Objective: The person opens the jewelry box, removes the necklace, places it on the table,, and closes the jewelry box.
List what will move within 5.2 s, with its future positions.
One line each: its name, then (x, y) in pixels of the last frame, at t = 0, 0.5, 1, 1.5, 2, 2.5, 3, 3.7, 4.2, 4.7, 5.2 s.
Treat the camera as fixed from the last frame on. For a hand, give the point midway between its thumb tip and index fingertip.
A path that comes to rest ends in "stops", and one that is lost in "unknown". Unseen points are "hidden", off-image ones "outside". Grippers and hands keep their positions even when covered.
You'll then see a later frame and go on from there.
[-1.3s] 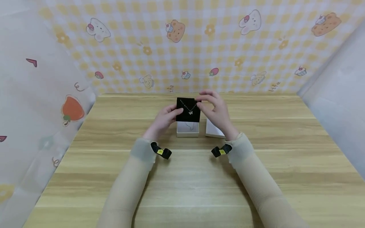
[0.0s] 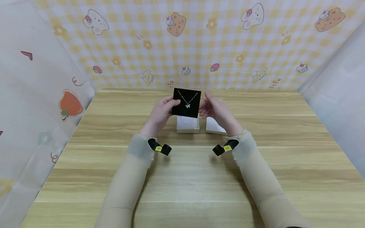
black jewelry insert pad: (186, 103) (193, 108) (200, 117) (203, 122) (205, 126) (204, 126) (203, 124) (205, 126) (207, 125) (206, 124) (193, 111)
butterfly pendant necklace: (188, 103) (195, 108) (202, 116) (206, 121) (207, 124) (207, 123) (207, 121) (210, 120) (211, 117) (217, 114) (236, 112)
left hand: (179, 101) (187, 104) (195, 114) (199, 120) (200, 123) (200, 123) (198, 122) (200, 124) (201, 123) (201, 120) (187, 108)
right hand: (200, 100) (195, 95) (201, 90) (208, 88) (219, 90) (220, 90) (221, 89) (218, 89) (220, 80) (227, 80) (243, 90)

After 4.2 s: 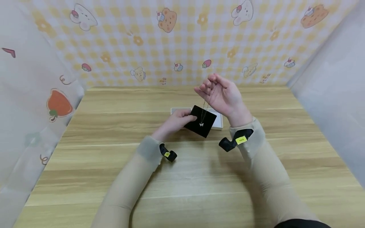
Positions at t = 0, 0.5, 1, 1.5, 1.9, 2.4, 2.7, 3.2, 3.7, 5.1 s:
black jewelry insert pad: (200, 121) (200, 120) (186, 107) stops
butterfly pendant necklace: (204, 113) (205, 115) (218, 117) (240, 129) hidden (246, 122) hidden (240, 112) (242, 111) (237, 105)
left hand: (195, 119) (194, 116) (180, 105) stops
right hand: (212, 76) (219, 76) (234, 86) (241, 95) (242, 94) (244, 91) (242, 91) (239, 94) (240, 90) (248, 88)

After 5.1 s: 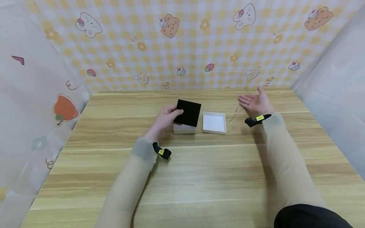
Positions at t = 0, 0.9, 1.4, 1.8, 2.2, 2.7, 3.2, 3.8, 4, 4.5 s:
black jewelry insert pad: (188, 113) (188, 112) (184, 107) (184, 106) (185, 105) (188, 105) (187, 108) (186, 109) stops
left hand: (182, 110) (182, 109) (178, 104) (178, 103) (179, 103) (178, 99) (183, 103) (185, 109) (186, 110) (185, 112)
right hand: (251, 91) (261, 93) (248, 87) (219, 83) (195, 101) (195, 107) (194, 108) (194, 109) (194, 108) (198, 102)

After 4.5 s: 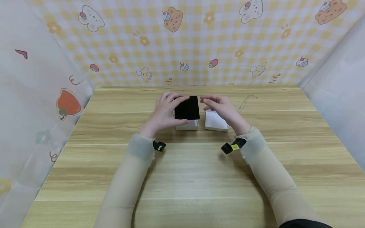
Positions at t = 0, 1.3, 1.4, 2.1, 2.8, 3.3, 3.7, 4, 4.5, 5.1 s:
black jewelry insert pad: (187, 108) (187, 114) (187, 115) stops
left hand: (187, 109) (188, 115) (188, 115) (187, 115) (187, 116) (183, 118) (183, 122) stops
right hand: (200, 99) (194, 116) (193, 117) (193, 120) unknown

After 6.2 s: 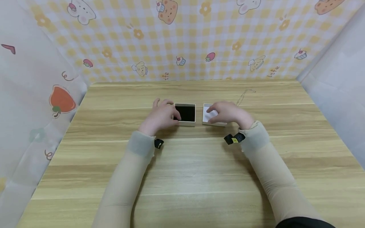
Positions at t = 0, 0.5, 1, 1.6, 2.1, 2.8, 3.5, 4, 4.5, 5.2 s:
white jewelry box lid: (213, 114) (214, 114) (214, 114) (214, 114) (212, 113) (214, 108) (203, 96) (195, 92) (191, 91) (191, 104)
left hand: (178, 122) (180, 121) (180, 121) (180, 122) (180, 121) (182, 113) (191, 97) (189, 95) (184, 93) (185, 103)
right hand: (206, 117) (206, 125) (205, 126) (204, 125) (204, 119) (207, 103) (208, 91) (204, 92) (200, 92) (196, 101)

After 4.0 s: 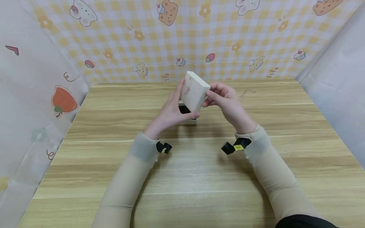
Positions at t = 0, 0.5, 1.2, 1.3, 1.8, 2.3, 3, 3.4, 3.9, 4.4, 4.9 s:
white jewelry box lid: (194, 92) (191, 91) (191, 104) (190, 102) (194, 91) (188, 91) (191, 102) (189, 100) (186, 104) (187, 106) (187, 108)
left hand: (189, 95) (184, 93) (185, 103) (185, 100) (184, 93) (181, 93) (182, 101) (179, 98) (177, 102) (177, 106) (178, 107)
right hand: (203, 92) (200, 92) (196, 101) (196, 100) (198, 91) (195, 94) (195, 98) (192, 97) (187, 103) (188, 105) (189, 108)

